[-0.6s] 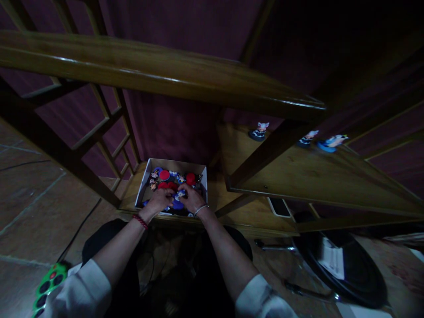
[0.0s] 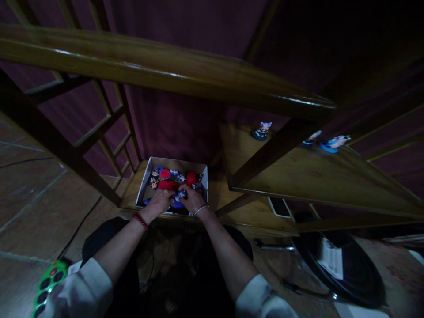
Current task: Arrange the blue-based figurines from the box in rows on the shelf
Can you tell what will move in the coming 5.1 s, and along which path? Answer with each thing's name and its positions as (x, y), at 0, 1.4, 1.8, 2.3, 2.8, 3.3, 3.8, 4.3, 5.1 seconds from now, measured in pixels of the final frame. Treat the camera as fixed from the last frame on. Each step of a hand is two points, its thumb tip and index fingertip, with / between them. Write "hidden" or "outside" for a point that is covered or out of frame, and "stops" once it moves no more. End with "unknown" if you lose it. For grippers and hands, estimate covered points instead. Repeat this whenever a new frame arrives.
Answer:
left hand: (173, 202)/(177, 201) (171, 205)/(173, 199) (167, 203)/(174, 200) (170, 205)/(173, 200) (171, 201)/(177, 197) (175, 207)/(177, 199) (178, 201)/(180, 191) (181, 199)/(180, 190) (179, 195)/(180, 187)
right hand: (182, 199)/(177, 192) (179, 201)/(173, 195) (180, 202)/(174, 196) (179, 201)/(174, 195) (181, 198)/(179, 191) (182, 200)/(180, 193) (183, 193)/(183, 187) stops

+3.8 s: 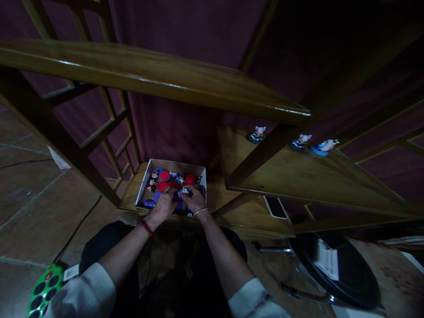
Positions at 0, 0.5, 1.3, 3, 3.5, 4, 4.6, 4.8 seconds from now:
small white figurine with purple-blue base: (185, 191) (186, 192) (184, 193) (181, 199) (179, 200) (178, 200) (177, 201) hidden
left hand: (177, 202)/(180, 192) (180, 200)/(179, 191) (179, 196)/(179, 188) (179, 205)/(179, 199) (171, 205)/(177, 203) stops
right hand: (182, 194)/(182, 189) (184, 194)/(184, 188) (184, 194)/(184, 187) (181, 201)/(178, 195) (179, 203)/(176, 196) stops

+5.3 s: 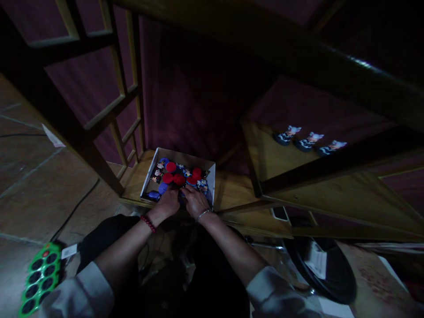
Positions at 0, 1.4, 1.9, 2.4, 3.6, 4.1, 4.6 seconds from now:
left hand: (174, 200)/(180, 194) (179, 196)/(183, 194) (179, 198)/(183, 194) (182, 198)/(187, 193) (186, 194)/(185, 190) stops
right hand: (186, 197)/(179, 191) (189, 194)/(187, 187) stops

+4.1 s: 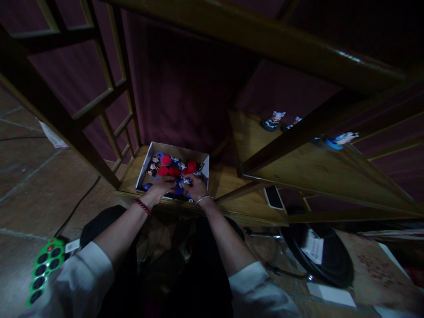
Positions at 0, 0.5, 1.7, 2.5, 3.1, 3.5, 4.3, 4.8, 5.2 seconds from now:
left hand: (181, 184)/(179, 181) (180, 184)/(178, 182) (181, 183)/(179, 182) (178, 188)/(178, 187) (171, 187)/(176, 190) (171, 188)/(176, 189) (168, 189)/(170, 188) stops
right hand: (183, 184)/(182, 179) (183, 184)/(182, 178) (183, 183)/(182, 178) (182, 186)/(180, 181) (181, 186)/(177, 181) (179, 187)/(175, 181) (176, 187)/(174, 183) stops

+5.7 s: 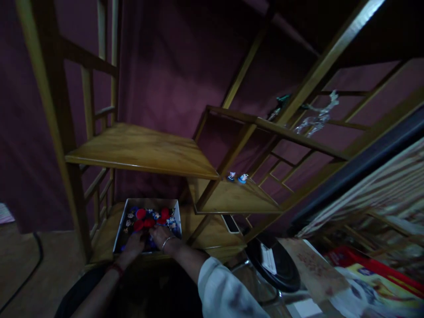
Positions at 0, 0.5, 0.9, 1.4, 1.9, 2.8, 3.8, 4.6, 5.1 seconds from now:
small white figurine with purple-blue base: hidden (158, 233) (161, 238) (166, 239) (170, 237) (196, 242) (219, 235) (230, 220) (227, 221)
left hand: (146, 239)/(151, 236) (151, 238)/(153, 236) (155, 244)/(157, 240) (160, 245)/(159, 245) (171, 244)/(168, 240) (200, 252)/(195, 240) (218, 243)/(212, 230) (225, 229)/(223, 217) (221, 231)/(221, 219)
right hand: (155, 238)/(150, 236) (157, 239)/(154, 230) (161, 244)/(159, 232) (167, 243)/(164, 230) (173, 244)/(170, 232) (196, 256)/(193, 242) (221, 251)/(219, 232) (232, 234)/(231, 218) (228, 234)/(227, 220)

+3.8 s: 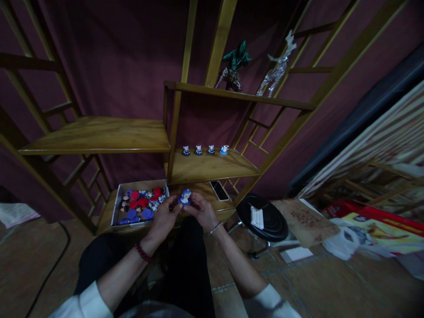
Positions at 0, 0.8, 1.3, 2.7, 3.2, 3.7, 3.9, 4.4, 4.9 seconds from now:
small white figurine with purple-blue base: (185, 198) (193, 185) (191, 186) (196, 172) (195, 164) (192, 159) stops
left hand: (183, 204)/(181, 196) (187, 192)/(188, 183) (185, 194)/(187, 185) (186, 190)/(192, 176) (189, 185)/(190, 171) (191, 175)/(189, 164) stops
right hand: (184, 209)/(186, 196) (192, 194)/(195, 183) (190, 195)/(192, 185) (195, 179)/(198, 172) (194, 170)/(196, 164) (191, 164)/(193, 159) stops

